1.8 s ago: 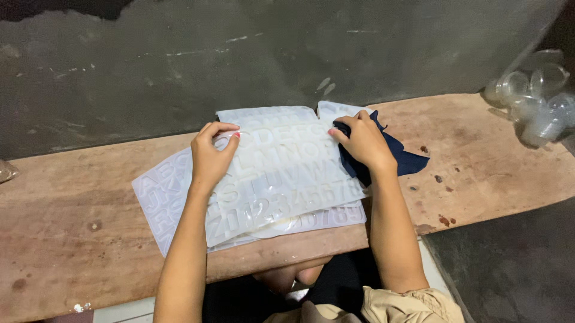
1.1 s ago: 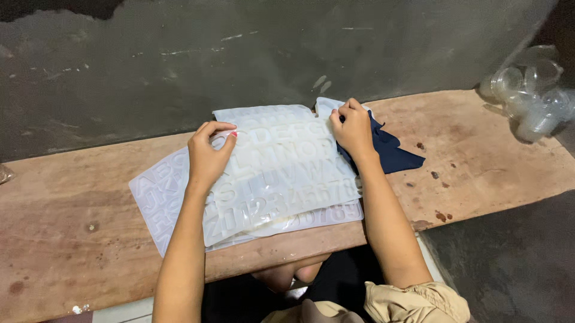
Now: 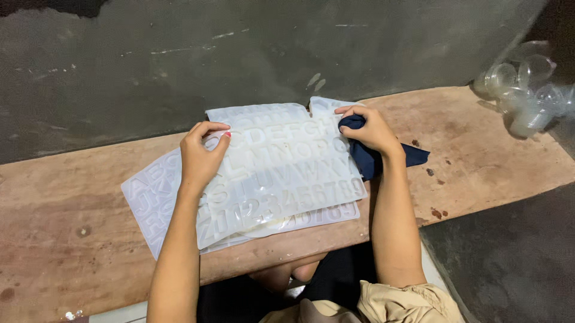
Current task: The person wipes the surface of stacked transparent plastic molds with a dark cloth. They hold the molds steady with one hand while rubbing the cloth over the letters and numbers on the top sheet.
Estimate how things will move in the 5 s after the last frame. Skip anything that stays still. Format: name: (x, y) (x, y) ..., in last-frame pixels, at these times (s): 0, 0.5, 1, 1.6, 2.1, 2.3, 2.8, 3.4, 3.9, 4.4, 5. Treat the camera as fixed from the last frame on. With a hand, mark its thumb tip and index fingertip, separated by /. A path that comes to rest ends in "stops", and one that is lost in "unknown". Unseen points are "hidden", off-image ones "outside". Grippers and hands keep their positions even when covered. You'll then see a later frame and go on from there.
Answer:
translucent white alphabet and number mold: (272, 177) (273, 175) (274, 172) (273, 173) (273, 170) (274, 171) (273, 170) (273, 171) (273, 169) (258, 177) (250, 185)
dark navy cloth: (368, 153) (371, 151) (385, 147) (385, 147) (386, 148) (386, 149) (366, 147) (366, 148) (379, 148) (376, 136) (360, 163)
left hand: (227, 136)/(229, 129) (227, 136)/(229, 128) (227, 135)/(229, 128) (227, 136)/(229, 128) (228, 135)/(229, 128) (228, 135)/(229, 128) (227, 135)/(228, 128) (227, 135)/(229, 128) (227, 135)/(229, 128) (208, 147)/(203, 131) (207, 149)/(208, 151)
right hand: (341, 132)/(342, 123) (338, 125)/(340, 117) (340, 112)/(344, 107) (338, 111)/(334, 107) (351, 100)/(345, 108) (354, 99)/(348, 109) (355, 98)/(342, 101) (339, 111)/(336, 100) (355, 97)/(347, 101) (378, 91)/(364, 96) (322, 142)/(320, 138)

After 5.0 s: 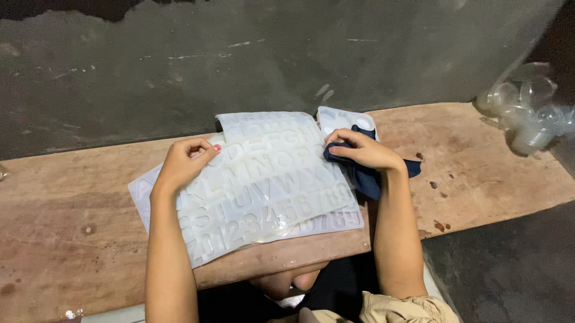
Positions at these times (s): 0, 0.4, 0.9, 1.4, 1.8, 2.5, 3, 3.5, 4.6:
dark navy cloth: (367, 172) (367, 171) (365, 172) (358, 170) (361, 168) (371, 162) (372, 162) (356, 166) (372, 163)
right hand: (329, 150)/(328, 146) (337, 141)/(336, 138) (333, 143)/(331, 139) (317, 152)/(319, 140) (327, 136)/(324, 129) (321, 135)/(320, 122) (330, 118)/(328, 117) (325, 132)/(325, 129) (320, 140)/(320, 130)

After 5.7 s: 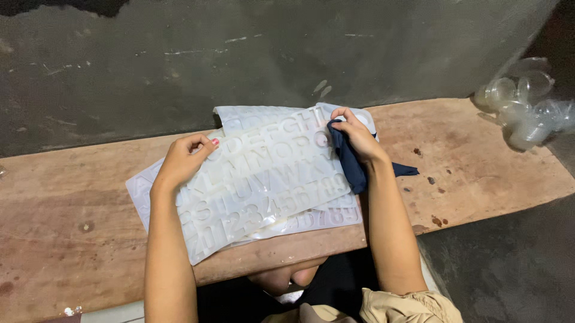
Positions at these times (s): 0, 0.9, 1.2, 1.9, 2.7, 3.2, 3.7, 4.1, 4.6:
dark navy cloth: (354, 160) (354, 161) (370, 156) (371, 157) (355, 162) (354, 164) (356, 164) (353, 163) (362, 157)
left hand: (215, 145)/(214, 151) (216, 144)/(214, 152) (216, 143)/(214, 151) (217, 140)/(216, 145) (211, 134)/(209, 140) stops
right hand: (338, 125)/(335, 116) (313, 144)/(313, 134) (313, 139)/(317, 132) (331, 124)/(332, 120) (326, 125)/(322, 127) (317, 138)/(320, 131) (322, 148)/(320, 135) (327, 137)/(320, 124) (332, 121)/(330, 113)

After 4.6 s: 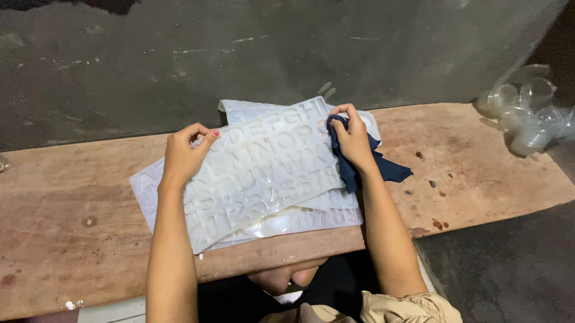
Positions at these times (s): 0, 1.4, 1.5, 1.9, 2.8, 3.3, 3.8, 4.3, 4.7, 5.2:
dark navy cloth: (365, 160) (371, 159) (372, 158) (370, 158) (360, 151) (356, 163) (366, 158) (369, 159) (357, 154) (329, 171)
right hand: (335, 123)/(333, 115) (332, 130)/(331, 116) (334, 128)/(332, 115) (341, 117)/(338, 111) (358, 110)/(353, 107) (325, 128)/(327, 121) (326, 122)/(331, 118) (342, 116)/(345, 113) (345, 117)/(350, 113) (298, 137)/(304, 134)

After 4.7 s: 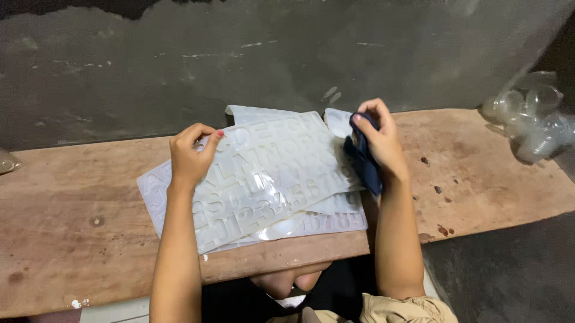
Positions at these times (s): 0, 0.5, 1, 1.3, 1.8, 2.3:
dark navy cloth: (363, 158) (335, 175) (335, 172) (339, 178) (334, 178) (333, 175)
right hand: (352, 121)/(357, 117) (305, 139)/(310, 136) (297, 139)/(301, 134) (308, 141)/(307, 134) (300, 140)/(310, 135) (300, 141)/(313, 139)

